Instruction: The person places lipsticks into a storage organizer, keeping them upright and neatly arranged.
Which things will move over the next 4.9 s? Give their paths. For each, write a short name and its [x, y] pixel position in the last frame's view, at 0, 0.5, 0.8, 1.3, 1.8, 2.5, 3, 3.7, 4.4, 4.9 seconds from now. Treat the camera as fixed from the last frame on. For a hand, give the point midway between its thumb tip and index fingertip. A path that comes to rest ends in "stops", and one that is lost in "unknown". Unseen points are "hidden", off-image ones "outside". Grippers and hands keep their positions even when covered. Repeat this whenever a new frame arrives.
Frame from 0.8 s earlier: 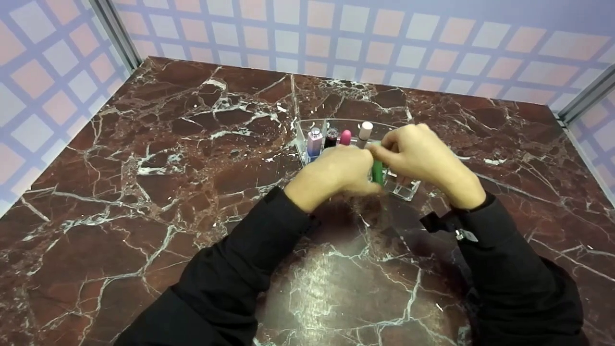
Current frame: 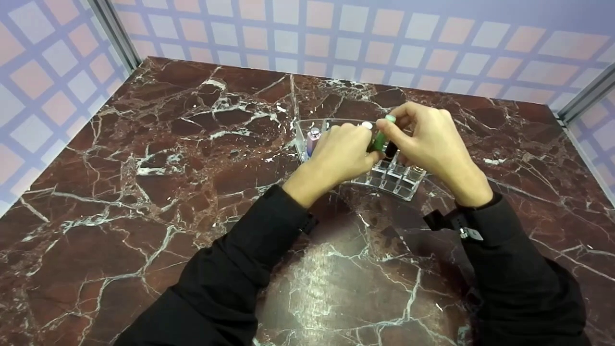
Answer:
green lipstick tube: [382, 136] [381, 134] [381, 134] [379, 138] [378, 139] [377, 142] stops
left hand: [368, 153] [366, 150] [364, 149] [363, 149] [363, 151] [360, 155] [360, 156] [362, 157] [364, 157] [346, 129]
right hand: [377, 121] [377, 121] [378, 120] [375, 128] [374, 130] [374, 132] [374, 133] [373, 137] [379, 130] [439, 121]

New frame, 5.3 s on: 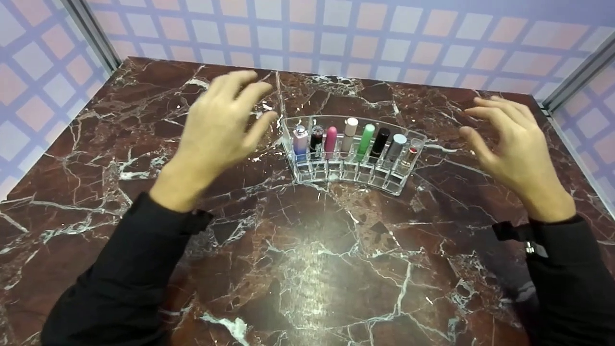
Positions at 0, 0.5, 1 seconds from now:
left hand: [269, 99] [252, 97] [251, 103]

